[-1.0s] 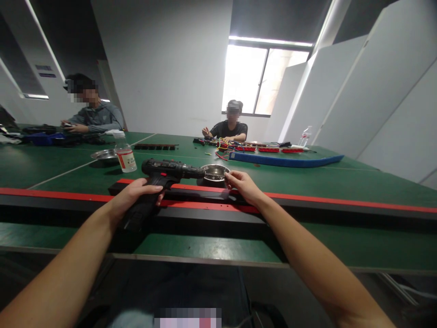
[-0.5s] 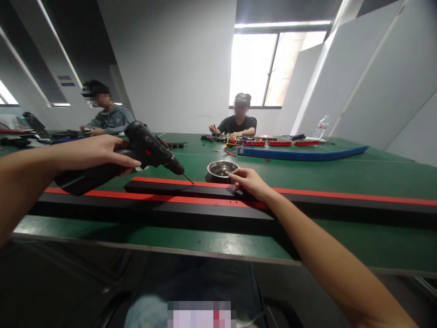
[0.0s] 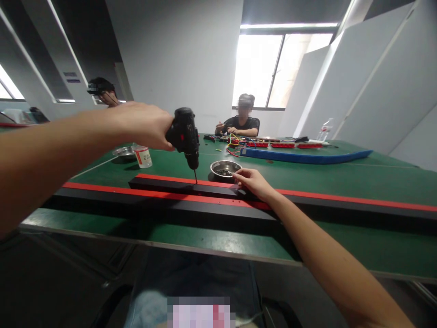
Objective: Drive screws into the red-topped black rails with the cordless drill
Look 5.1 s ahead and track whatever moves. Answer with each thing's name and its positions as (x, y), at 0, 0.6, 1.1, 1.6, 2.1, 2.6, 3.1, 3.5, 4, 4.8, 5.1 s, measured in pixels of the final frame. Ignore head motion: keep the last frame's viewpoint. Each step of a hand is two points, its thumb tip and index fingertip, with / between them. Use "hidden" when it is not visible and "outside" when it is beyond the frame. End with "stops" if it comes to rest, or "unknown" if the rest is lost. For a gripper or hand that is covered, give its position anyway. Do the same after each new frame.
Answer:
black cordless drill: hidden (192, 133) (191, 134) (178, 140) (154, 166) (160, 174) (158, 176) (160, 177) stops
red-topped black rail: (292, 200) (292, 200) (292, 200) (298, 198) (311, 201) (318, 202) stops
right hand: (231, 175)/(233, 180) (233, 179)/(234, 185) (235, 180)/(235, 185) (235, 180)/(235, 184) (265, 181)/(268, 187) (232, 168)/(235, 170) unknown

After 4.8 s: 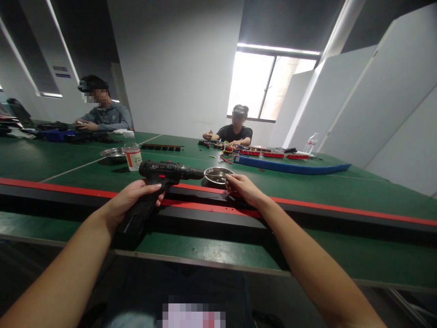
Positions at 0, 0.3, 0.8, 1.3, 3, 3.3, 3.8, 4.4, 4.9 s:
black cordless drill: (155, 181) (155, 182) (157, 183) (157, 183) hidden (183, 136) (184, 136) (182, 139) (173, 155)
right hand: (225, 175)/(228, 187) (224, 175)/(228, 187) (222, 176)/(226, 189) (222, 177)/(225, 189) (222, 175)/(228, 186) (222, 176)/(227, 186) (222, 178)/(226, 187) (223, 178)/(225, 183) (222, 170)/(224, 173)

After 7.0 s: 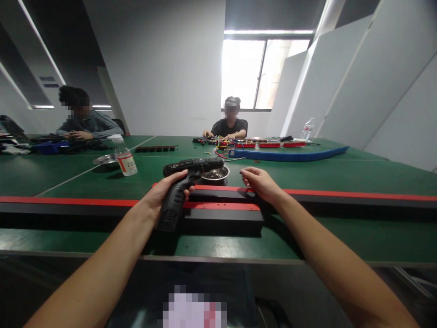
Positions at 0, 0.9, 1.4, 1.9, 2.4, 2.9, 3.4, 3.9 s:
black cordless drill: (181, 180) (178, 188) stops
left hand: (188, 173)/(193, 181) (185, 183)/(189, 192) (186, 185)/(189, 193) stops
right hand: (240, 171)/(241, 174) (246, 168)/(250, 177) (244, 170)/(248, 179) (244, 170)/(247, 180) stops

